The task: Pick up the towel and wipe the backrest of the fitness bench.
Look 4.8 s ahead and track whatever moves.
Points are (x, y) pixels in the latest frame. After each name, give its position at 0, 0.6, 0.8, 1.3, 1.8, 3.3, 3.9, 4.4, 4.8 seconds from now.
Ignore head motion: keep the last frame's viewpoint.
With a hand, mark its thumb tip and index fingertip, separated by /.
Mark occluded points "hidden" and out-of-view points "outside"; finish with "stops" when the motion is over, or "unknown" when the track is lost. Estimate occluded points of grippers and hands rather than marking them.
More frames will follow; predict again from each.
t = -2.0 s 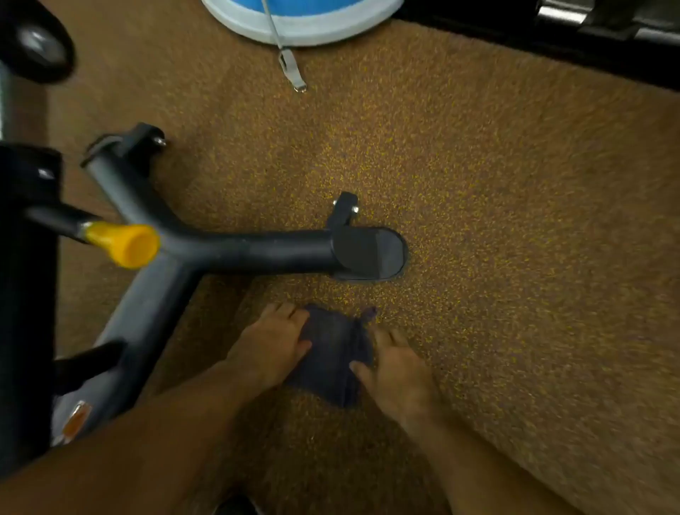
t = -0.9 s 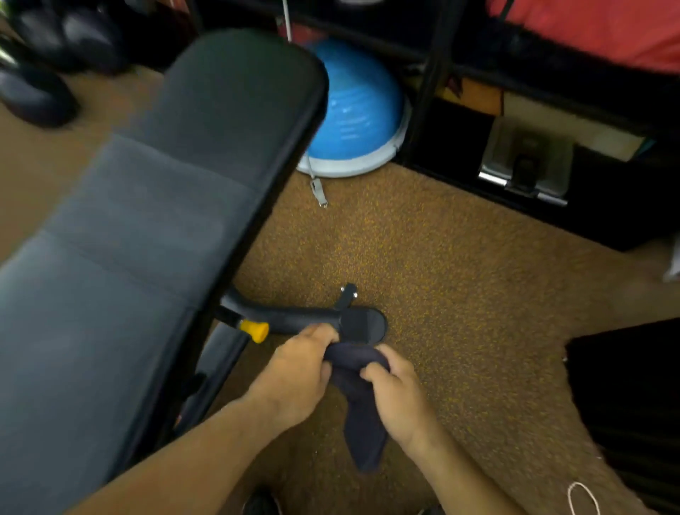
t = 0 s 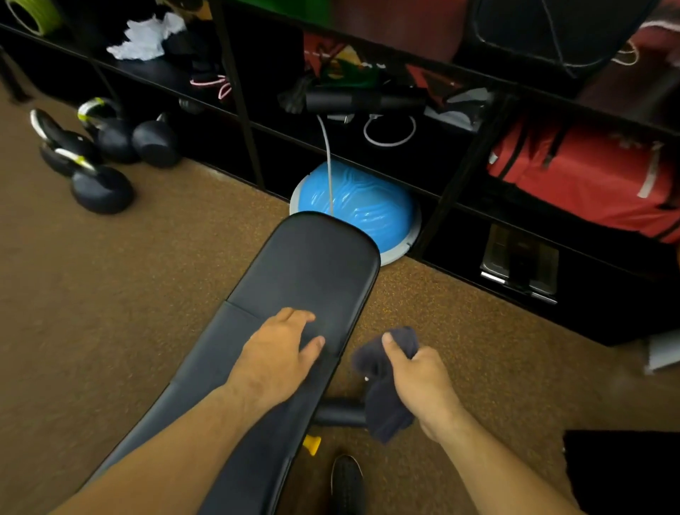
dark gray towel: (384, 384) (340, 270) (333, 265) (330, 250) (325, 257) (290, 242) (278, 252) (260, 246) (262, 294)
left hand: (323, 331)/(315, 306) (286, 265)/(272, 256) (281, 267)/(260, 257) (279, 255)/(262, 245) (275, 250)/(267, 248) (264, 253)/(264, 246) (241, 274)/(244, 274) (227, 283)/(236, 276) (224, 289)/(230, 283)
right hand: (388, 332)/(391, 361) (343, 293)/(349, 262) (327, 286)/(328, 247) (324, 266)/(339, 229) (321, 273)/(332, 236) (292, 258)/(292, 225) (284, 265)/(282, 233) (261, 254)/(261, 235) (270, 305)/(258, 272)

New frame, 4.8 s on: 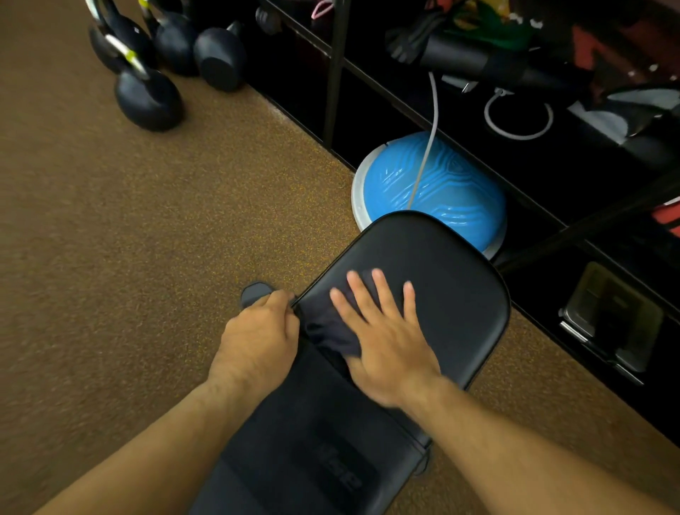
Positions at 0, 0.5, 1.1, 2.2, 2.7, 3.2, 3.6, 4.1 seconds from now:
dark gray towel: (335, 322) (343, 365) (333, 361) (305, 268) (448, 222) (475, 304) (441, 356) (465, 390)
left hand: (288, 306)/(294, 294) (270, 316)/(276, 298) (260, 318)/(267, 300) (262, 272)/(269, 269) (339, 251)/(340, 260) (356, 280)/(347, 261) (318, 323)/(310, 300) (309, 343)/(299, 315)
right hand: (343, 342)/(337, 287) (357, 397)/(337, 345) (346, 389)/(326, 342) (301, 264)/(325, 276) (449, 213)/(452, 230) (457, 328)/(496, 296) (424, 381)/(469, 342) (452, 395)/(465, 387)

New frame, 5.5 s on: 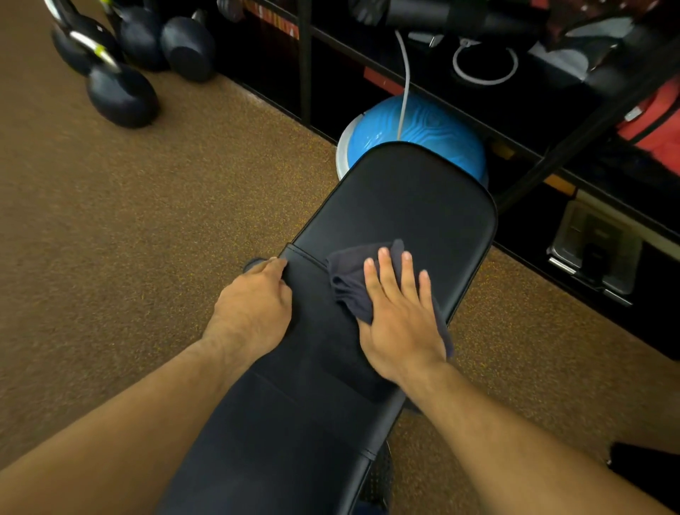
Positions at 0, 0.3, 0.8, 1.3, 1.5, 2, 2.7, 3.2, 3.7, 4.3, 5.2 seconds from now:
dark gray towel: (363, 285) (360, 310) (322, 263) (295, 260) (316, 296) (273, 271) (274, 291) (236, 294) (239, 281) (257, 302) (278, 275)
left hand: (280, 275)/(281, 252) (278, 276)/(282, 254) (272, 277)/(283, 256) (235, 263)/(245, 238) (212, 264)/(224, 243) (207, 265)/(215, 250) (197, 277)/(207, 267) (168, 283)/(185, 272) (170, 271)/(188, 266) (200, 278)/(214, 272) (243, 322)/(247, 292)
right hand: (364, 305)/(373, 253) (363, 343)/(360, 288) (328, 289)/(317, 241) (292, 276)/(277, 232) (326, 325)/(305, 280) (268, 280)/(259, 262) (273, 316)/(260, 274) (223, 302)/(243, 300) (229, 281)/(257, 285) (268, 314)/(249, 273) (285, 287)/(267, 242)

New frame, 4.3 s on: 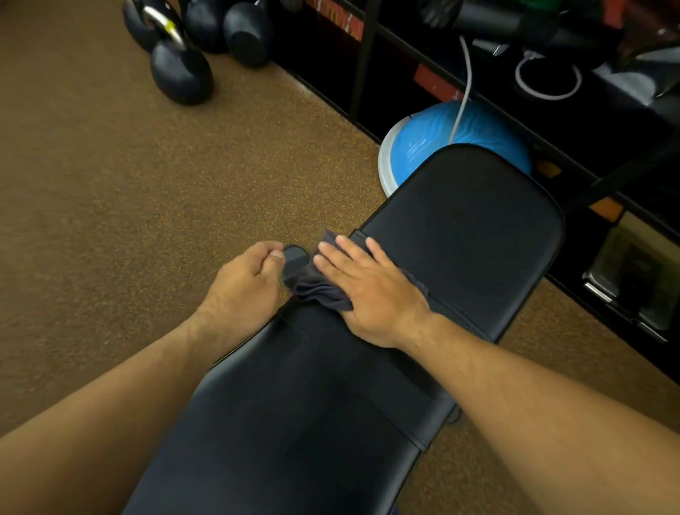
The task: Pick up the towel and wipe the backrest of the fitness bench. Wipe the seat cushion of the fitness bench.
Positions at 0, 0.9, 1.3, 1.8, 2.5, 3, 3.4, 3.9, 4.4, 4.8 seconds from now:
dark gray towel: (324, 281) (344, 259) (378, 300) (410, 333) (435, 354) (444, 341) (471, 342) (467, 370) (448, 386) (345, 303)
left hand: (279, 251)/(287, 248) (311, 299)/(312, 272) (319, 309)/(307, 275) (328, 309)/(310, 278) (332, 307)/(308, 278) (326, 306)/(309, 292) (328, 302)/(307, 294) (328, 300)/(308, 289) (324, 301)/(311, 285) (285, 256)/(289, 240)
right hand: (335, 295)/(318, 253) (349, 272)/(337, 226) (383, 328)/(375, 274) (419, 364)/(409, 304) (424, 388)/(451, 331) (424, 371)/(468, 326) (463, 351)/(514, 340) (456, 378)/(494, 369) (422, 408)/(477, 381) (317, 329)/(346, 268)

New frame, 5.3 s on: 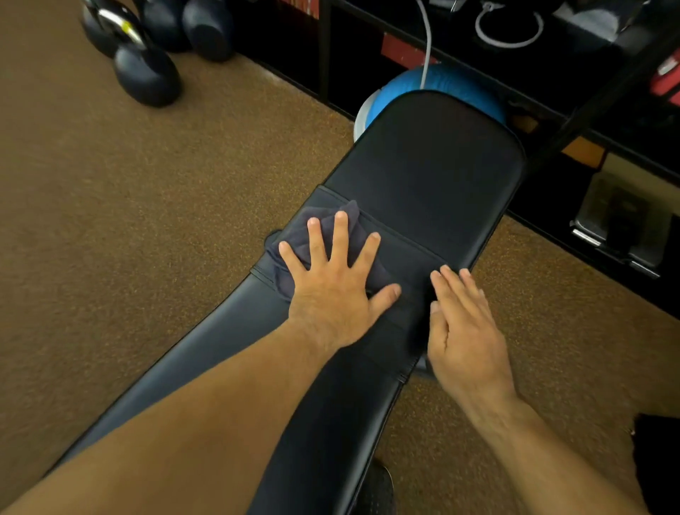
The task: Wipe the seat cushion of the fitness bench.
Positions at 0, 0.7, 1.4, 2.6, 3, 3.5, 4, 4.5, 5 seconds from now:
dark gray towel: (319, 250) (282, 249) (258, 278) (231, 309) (282, 296) (327, 305) (327, 289) (316, 270) (399, 341)
left hand: (398, 287)/(375, 232) (288, 231)/(274, 237) (252, 245)/(252, 270) (257, 282)/(245, 258) (331, 314)/(311, 265) (381, 324)/(366, 277) (383, 304)/(365, 261) (354, 284)/(341, 242) (381, 307)/(369, 264)
right hand: (438, 303)/(436, 272) (383, 303)/(402, 274) (385, 299)/(402, 275) (388, 301)/(402, 275) (394, 303)/(402, 276) (404, 309)/(403, 275) (417, 307)/(404, 275) (430, 308)/(413, 277) (438, 296)/(437, 263)

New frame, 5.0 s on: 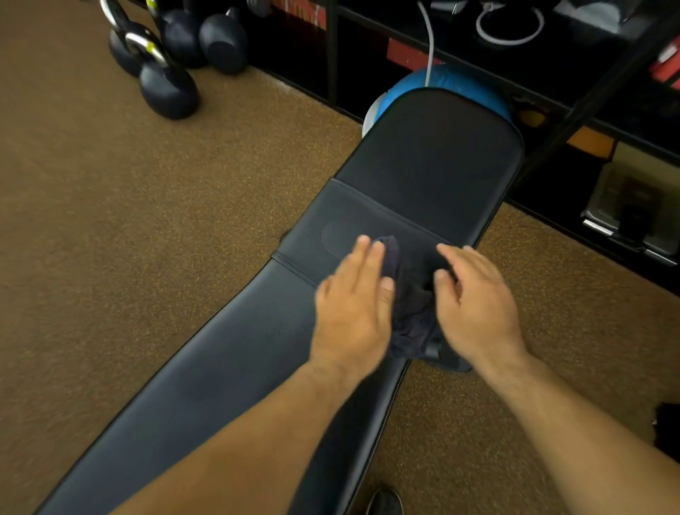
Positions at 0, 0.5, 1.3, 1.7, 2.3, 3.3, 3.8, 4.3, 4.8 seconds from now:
dark gray towel: (406, 308) (388, 307) (390, 310) (351, 268) (368, 285) (347, 269) (412, 323) (426, 304) (427, 306)
left hand: (389, 278)/(377, 242) (304, 253)/(299, 228) (295, 252)/(302, 231) (277, 244)/(293, 226) (275, 234)/(288, 224) (271, 235)/(288, 225) (294, 249)/(298, 234) stops
right hand: (440, 267)/(439, 240) (372, 317)/(369, 289) (372, 325)/(368, 298) (293, 268)/(291, 242) (322, 287)/(315, 265) (292, 269)/(290, 243) (428, 298)/(454, 292) (455, 270)/(445, 279) (460, 272)/(454, 271)

